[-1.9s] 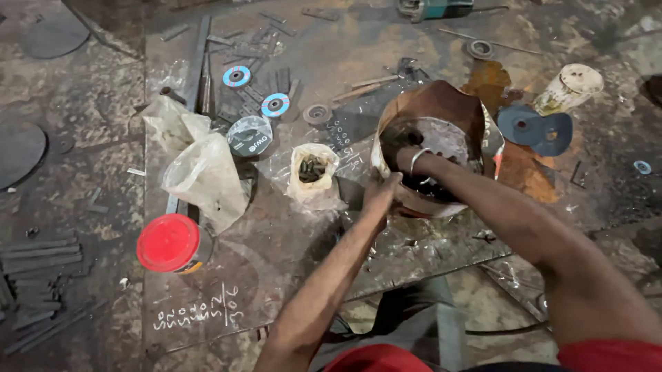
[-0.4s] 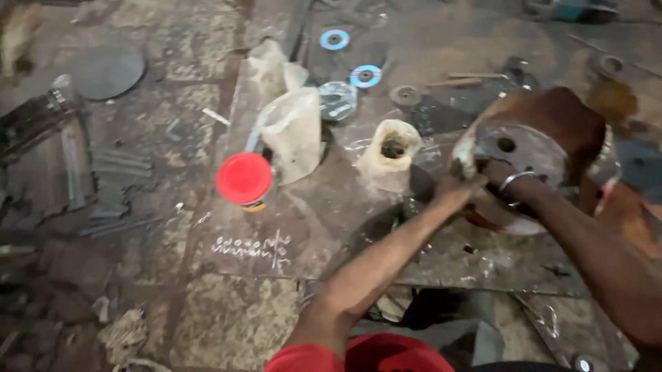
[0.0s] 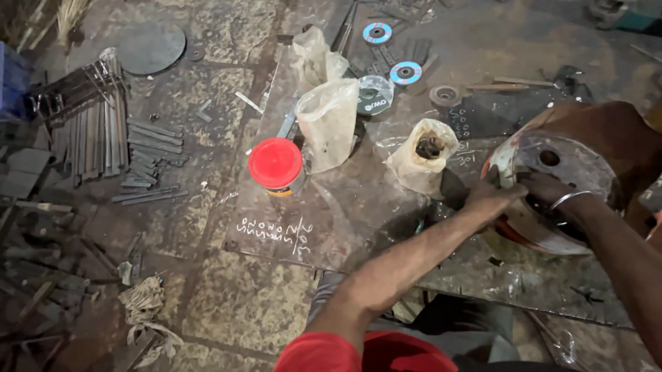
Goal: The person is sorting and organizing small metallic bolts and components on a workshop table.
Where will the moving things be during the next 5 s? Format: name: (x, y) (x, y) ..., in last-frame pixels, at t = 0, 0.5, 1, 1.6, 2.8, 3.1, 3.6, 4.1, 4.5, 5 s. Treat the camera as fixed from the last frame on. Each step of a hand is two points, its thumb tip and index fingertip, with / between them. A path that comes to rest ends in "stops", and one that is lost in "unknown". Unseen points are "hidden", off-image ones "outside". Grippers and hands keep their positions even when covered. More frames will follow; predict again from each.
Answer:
small cream plastic bag of bolts: (424, 157) (424, 157) (424, 157) (435, 167) (433, 173) (437, 169) (432, 164) (419, 180) (414, 180) (426, 170)
large rusty cut metal tin: (574, 178) (569, 178) (607, 193) stops
handful of small dark bolts: hidden hidden (587, 171) (468, 140) (434, 160) hidden hidden hidden hidden hidden
left hand: (525, 187)/(515, 168) (510, 172)/(519, 173) (462, 187)/(458, 177) (421, 181)/(425, 170) (426, 182)/(426, 174) (430, 153)/(410, 147) (405, 151)/(402, 146) (396, 168)/(385, 167) (389, 177)/(377, 171) (399, 155)/(395, 150)
right hand: (516, 184)/(512, 186) (514, 184)/(514, 185) (594, 148)/(594, 163) (485, 118)/(477, 128) (454, 122)/(448, 120) (468, 138)/(475, 135) (452, 152)/(458, 155) (440, 174)/(446, 176) (434, 171)/(439, 164) (447, 161)/(446, 163)

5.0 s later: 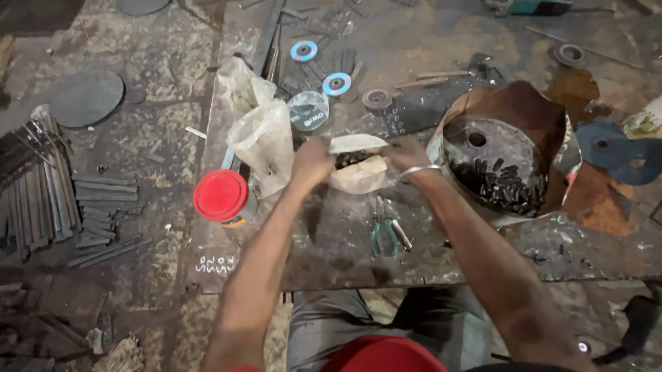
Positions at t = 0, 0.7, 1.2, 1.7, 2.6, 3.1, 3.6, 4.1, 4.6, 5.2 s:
small cream plastic bag of bolts: (359, 164) (355, 165) (368, 161) (368, 161) (368, 161) (368, 161) (368, 161) (360, 158) (367, 147) (367, 147)
handful of small dark bolts: hidden hidden hidden hidden hidden hidden (505, 155) (515, 156) (516, 129) (368, 122)
left hand: (332, 155)/(328, 151) (333, 151)/(328, 147) (372, 148)/(351, 123) (465, 219)/(475, 189) (482, 214)/(476, 193) (484, 215)/(478, 190) (371, 145)/(366, 122) (357, 126)/(355, 124) (376, 127)/(372, 115) (343, 102)/(363, 100)
right hand: (378, 151)/(379, 153) (362, 200)/(367, 175) (462, 156)/(465, 133) (467, 182)/(480, 162) (472, 195)/(474, 194) (473, 186)/(475, 186) (518, 132)/(508, 144) (534, 135)/(521, 147) (526, 110)/(518, 124) (380, 99)/(371, 105)

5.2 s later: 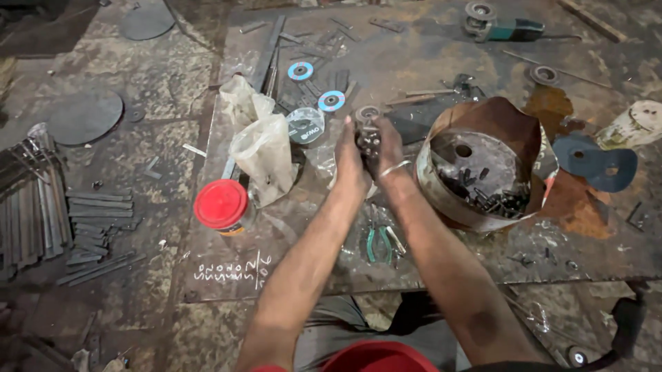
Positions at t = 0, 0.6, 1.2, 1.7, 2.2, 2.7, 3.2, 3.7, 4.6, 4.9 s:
large rusty cut metal tin: (486, 165) (486, 165) (486, 165) (486, 165) (486, 165) (493, 164) (496, 162) (500, 160) (489, 157) (487, 158)
left hand: (346, 120)/(364, 118) (331, 122)/(352, 120) (325, 124)/(348, 128) (325, 121)/(333, 126) (403, 175)/(394, 163) (457, 171)/(441, 168) (451, 182)/(441, 184) (459, 174)/(447, 169) (457, 170)/(447, 176) (460, 168)/(451, 170)
right hand: (379, 118)/(371, 123) (374, 122)/(364, 125) (374, 126)/(367, 126) (383, 128)/(383, 122) (460, 153)/(458, 141) (456, 182)/(465, 182) (445, 181)/(442, 175) (447, 175)/(442, 171) (449, 177)/(447, 177) (446, 177)/(441, 177)

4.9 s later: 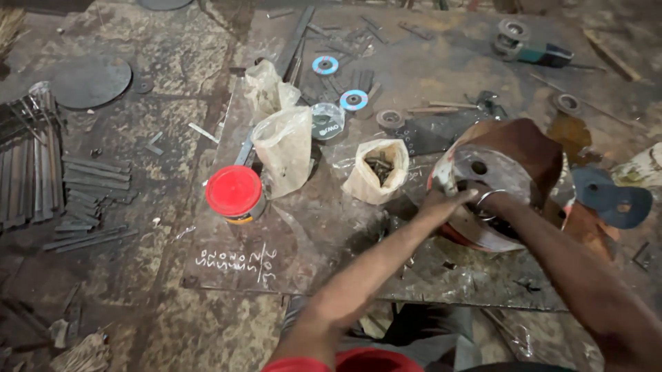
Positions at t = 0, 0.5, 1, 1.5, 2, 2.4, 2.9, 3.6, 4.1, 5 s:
handful of small dark bolts: hidden hidden (486, 170) (401, 155) (387, 160) hidden hidden hidden hidden hidden
left hand: (471, 193)/(461, 193) (470, 193)/(453, 186) (385, 175)/(379, 164) (365, 146)/(361, 144) (367, 146)/(360, 143) (366, 146)/(360, 139) (448, 190)/(454, 172) (463, 221)/(472, 213) (462, 216)/(482, 200) (377, 169)/(358, 159)
right hand: (454, 198)/(449, 198) (466, 189)/(465, 190) (492, 153)/(490, 162) (413, 135)/(406, 141) (405, 132)/(398, 133) (409, 137)/(403, 128) (473, 177)/(475, 164) (468, 204)/(462, 193) (467, 207)/(460, 198) (473, 166)/(472, 168)

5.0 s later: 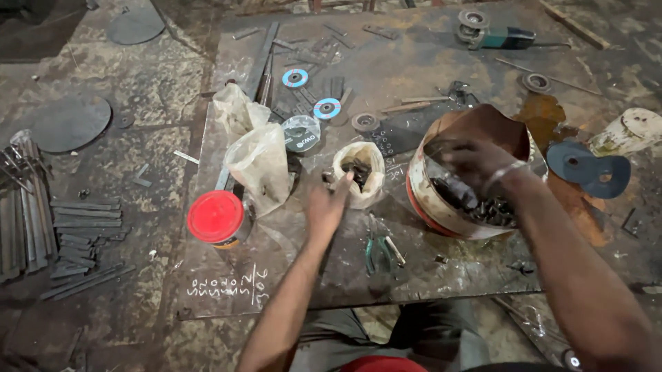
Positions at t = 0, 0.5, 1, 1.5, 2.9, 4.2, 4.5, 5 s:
handful of small dark bolts: (443, 155) (352, 175) hidden hidden hidden hidden hidden hidden
handful of small dark bolts: hidden hidden hidden hidden hidden (482, 170) (423, 159) hidden
left hand: (349, 177)/(330, 170) (340, 169)/(331, 159) (343, 174)/(329, 166) (340, 178)/(337, 165) (451, 210)/(447, 175) (394, 163)/(379, 136) (352, 162)/(336, 142) (337, 149)/(330, 146)
right hand: (444, 161)/(443, 163) (350, 166)/(349, 161) (370, 168)/(382, 150) (369, 165)/(369, 152) (460, 212)/(470, 196) (471, 162)/(471, 156) (406, 153)/(404, 143) (348, 171)/(351, 163)

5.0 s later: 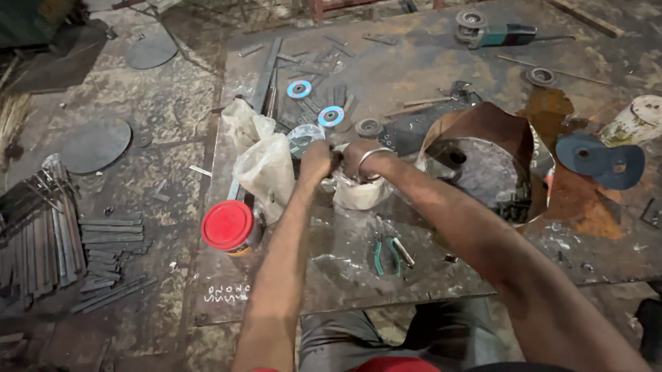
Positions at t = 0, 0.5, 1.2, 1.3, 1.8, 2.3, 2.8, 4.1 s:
large rusty cut metal tin: (484, 169) (484, 169) (474, 168) (473, 169) (472, 165) (471, 164) (475, 163) (474, 176)
left hand: (338, 154)/(331, 152) (338, 154)/(331, 153) (437, 176)/(423, 167) (435, 175)/(423, 168) (433, 179)/(430, 181) (432, 181)/(426, 176) (437, 178)/(426, 174) (414, 164)/(423, 163)
right hand: (350, 175)/(353, 167) (364, 151)/(356, 144) (431, 181)/(439, 178) (427, 184)/(432, 183) (430, 190)/(427, 186) (439, 195)/(437, 194) (438, 190)/(426, 187) (468, 146)/(461, 149)

